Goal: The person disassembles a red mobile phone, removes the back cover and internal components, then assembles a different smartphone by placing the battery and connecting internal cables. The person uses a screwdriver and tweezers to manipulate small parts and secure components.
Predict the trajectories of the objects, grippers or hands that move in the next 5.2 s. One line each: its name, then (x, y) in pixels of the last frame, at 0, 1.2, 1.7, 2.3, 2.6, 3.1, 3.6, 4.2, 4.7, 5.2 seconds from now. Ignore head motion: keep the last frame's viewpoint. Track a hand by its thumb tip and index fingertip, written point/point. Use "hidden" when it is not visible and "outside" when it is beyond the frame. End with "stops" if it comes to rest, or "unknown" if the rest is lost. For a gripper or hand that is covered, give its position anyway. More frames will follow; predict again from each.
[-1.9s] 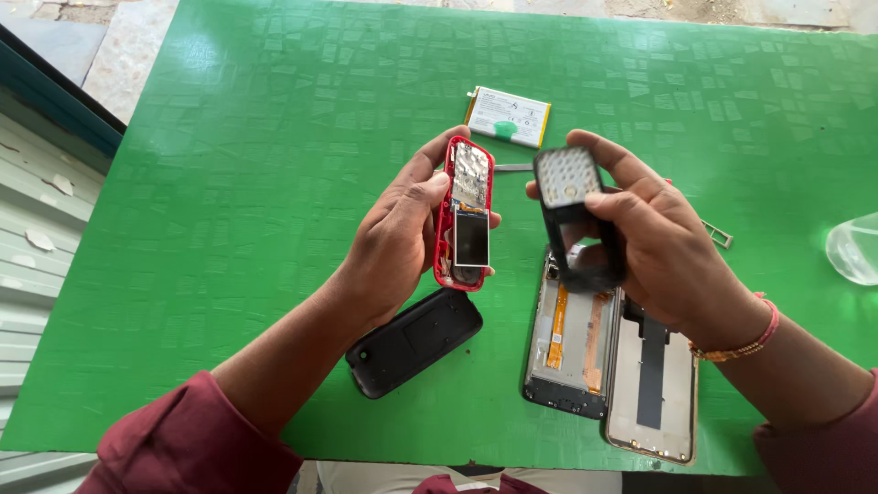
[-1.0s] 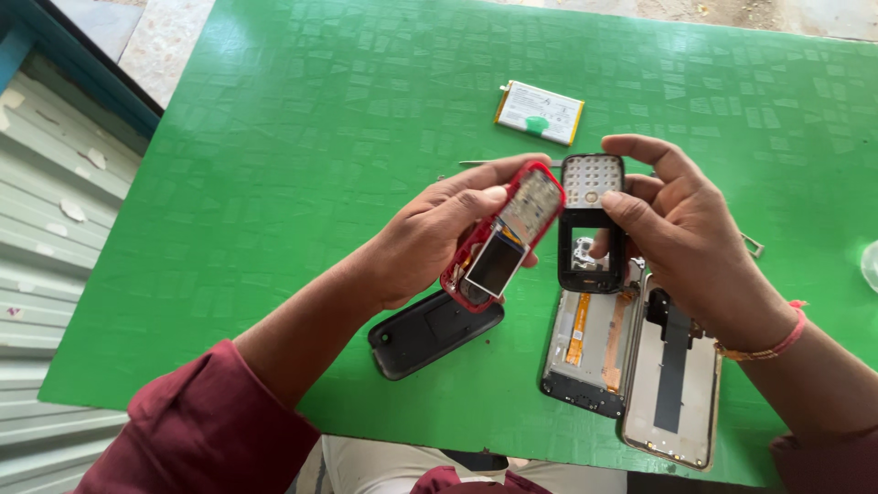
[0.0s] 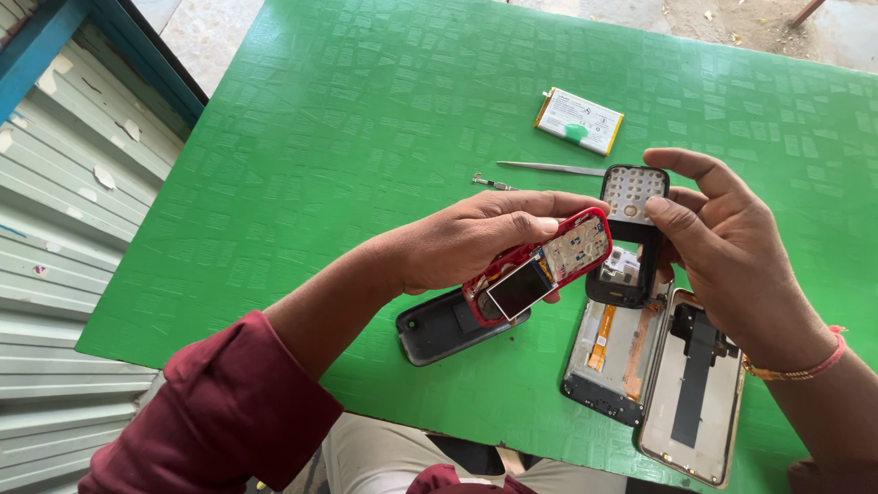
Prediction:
red phone body with screen and circuit board: (538, 266) (526, 238) (537, 299) (582, 234) (578, 234) (578, 234) (581, 238) (579, 240) (641, 226) outside
black phone front cover with keypad: (627, 235) (565, 254) stops
left hand: (555, 215)/(599, 205) (533, 193)/(572, 178) (556, 246)/(600, 221) (548, 273)/(554, 205) (553, 263)/(554, 205) (548, 258)/(556, 200) (546, 219)/(568, 190) (521, 182)/(566, 184) (508, 160)/(533, 166) (477, 178)/(507, 180)
right hand: (655, 203)/(646, 163) (613, 246)/(618, 202) (581, 338)/(581, 242) (602, 289)/(630, 203) (601, 290)/(629, 204) (599, 293)/(629, 207) (602, 294)/(633, 204) (601, 298)/(625, 202) (651, 283)/(696, 204) outside

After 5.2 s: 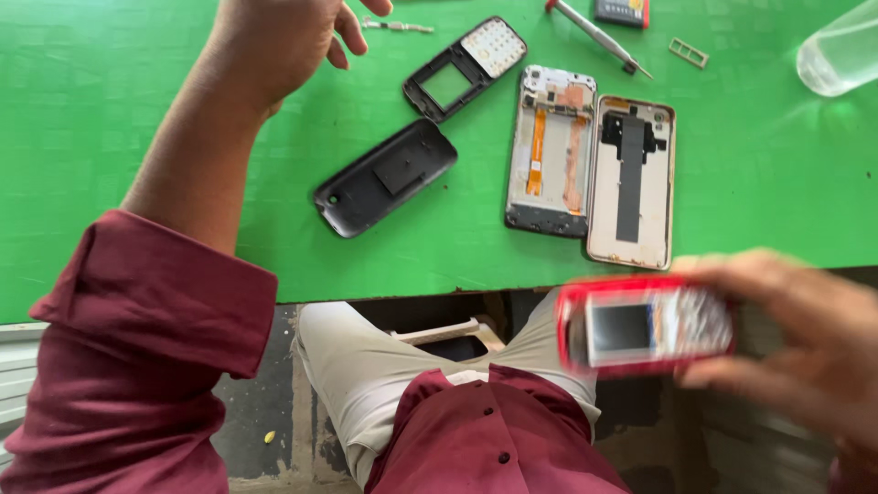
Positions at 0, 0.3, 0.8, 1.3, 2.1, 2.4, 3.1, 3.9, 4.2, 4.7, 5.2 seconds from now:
red phone body with screen and circuit board: (645, 325) (575, 323) hidden hidden hidden hidden hidden hidden hidden hidden hidden
small black and red battery: (623, 10) (623, 10) (623, 10) (623, 10) (623, 10) (623, 10) (763, 315) hidden hidden hidden hidden
left hand: outside outside/(387, 7) outside (414, 22)/(396, 32) (398, 79)/(364, 91) (398, 101)/(372, 103) (393, 79)/(370, 81) (393, 91)/(375, 89) (397, 90)/(381, 83) (385, 92)/(370, 83) (314, 51)/(308, 45)
right hand: (691, 376)/(689, 265) (603, 366)/(606, 301) (538, 246)/(540, 224) (542, 297)/(533, 284) (572, 18)/(558, 2) outside (716, 258)/(692, 239) (579, 234)/(577, 218) (580, 243)/(576, 228) (581, 263)/(582, 242) (549, 234)/(555, 211)

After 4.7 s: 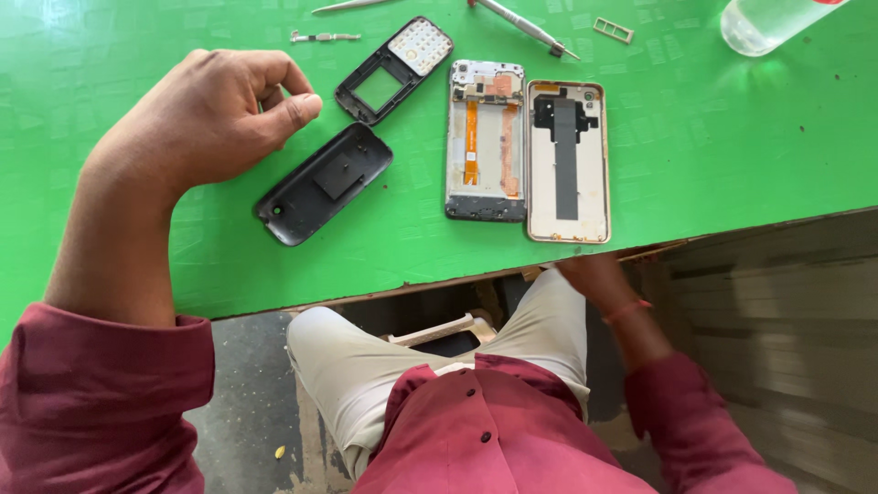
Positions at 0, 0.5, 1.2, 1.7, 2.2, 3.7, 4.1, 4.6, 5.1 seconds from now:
red phone body with screen and circuit board: hidden hidden (478, 340) (461, 326) (444, 314) (443, 314) (441, 312) (440, 311) (451, 322)
left hand: (311, 112)/(297, 104) (210, 86)/(206, 80) (385, 352)/(429, 318) (362, 339)/(412, 293) (353, 333)/(401, 287) (359, 349)/(394, 287) (359, 344)/(394, 285) (359, 334)/(393, 278) (360, 337)/(390, 281)
right hand: (553, 249)/(551, 228) (521, 224)/(523, 201) (523, 365)/(521, 305) (522, 366)/(523, 264) (506, 349)/(503, 254) (506, 337)/(498, 239) (505, 336)/(499, 240) (505, 341)/(500, 243) (520, 384)/(506, 260)

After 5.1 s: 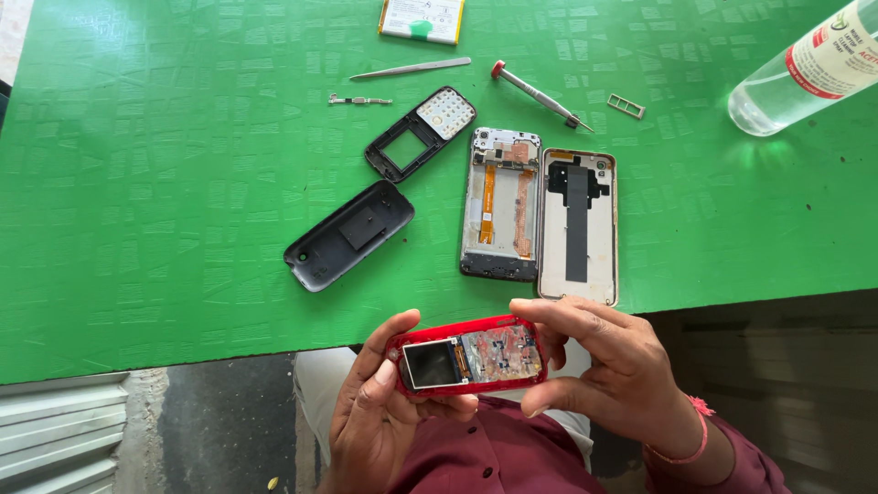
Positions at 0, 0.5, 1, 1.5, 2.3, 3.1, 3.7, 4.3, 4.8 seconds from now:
red phone body with screen and circuit board: (466, 358) (465, 358) (468, 356) (469, 355) (472, 361) (499, 412) (491, 427) (483, 426) (480, 422)
left hand: (381, 365)/(411, 315) (377, 369)/(412, 323) (392, 385)/(413, 333) (387, 375)/(414, 326) (381, 365)/(416, 322) (465, 403)/(493, 388) (473, 402)/(494, 402) (461, 396)/(481, 394) (461, 394)/(483, 390)
right hand: (528, 422)/(521, 304) (524, 407)/(520, 304) (542, 320)/(529, 294) (549, 313)/(527, 297) (554, 349)/(531, 312) (541, 382)/(511, 364) (524, 383)/(497, 380) (523, 386)/(510, 377) (510, 410)/(512, 389)

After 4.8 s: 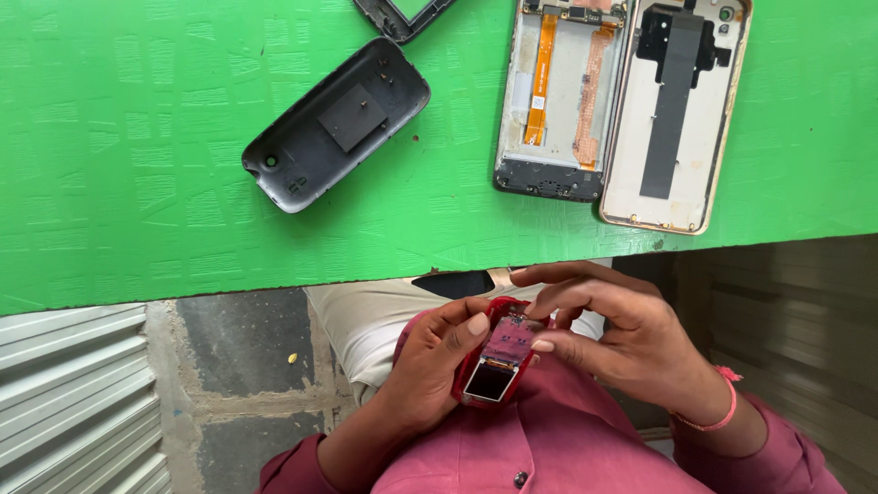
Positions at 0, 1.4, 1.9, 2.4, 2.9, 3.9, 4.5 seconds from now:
left hand: (477, 317)/(504, 311) (489, 324)/(525, 314) (481, 313)/(516, 309) (472, 299)/(512, 291) (473, 301)/(513, 293) (482, 307)/(514, 289) (480, 308)/(503, 288)
right hand: (539, 347)/(545, 323) (527, 318)/(516, 321) (526, 302)/(509, 300) (531, 305)/(516, 298) (529, 302)/(513, 303) (523, 299)/(507, 291) (522, 316)/(513, 297)

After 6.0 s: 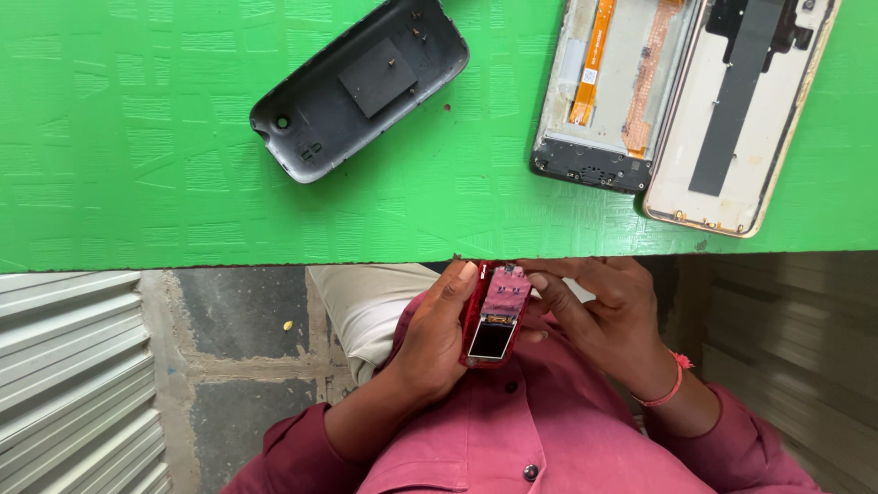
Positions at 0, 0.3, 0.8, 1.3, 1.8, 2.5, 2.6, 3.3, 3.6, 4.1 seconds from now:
red phone body with screen and circuit board: (497, 314) (496, 311) (501, 301) (476, 270) hidden hidden hidden hidden hidden hidden
black phone back cover: (359, 85) (359, 85) (359, 85) (359, 85) (359, 85) (359, 85) (359, 85) outside outside outside
left hand: (464, 260)/(512, 254) (465, 263)/(511, 256) (491, 280)/(513, 261) (459, 235)/(482, 238) (443, 239)/(467, 227) (359, 188)/(277, 40) (364, 148)/outside (359, 65)/outside outside outside
right hand: (534, 277)/(525, 260) (525, 275)/(540, 265) (525, 273)/(542, 266) (517, 257)/(510, 249) (562, 145)/(559, 146) (586, 161)/(589, 143) (600, 180)/(603, 157) outside outside outside

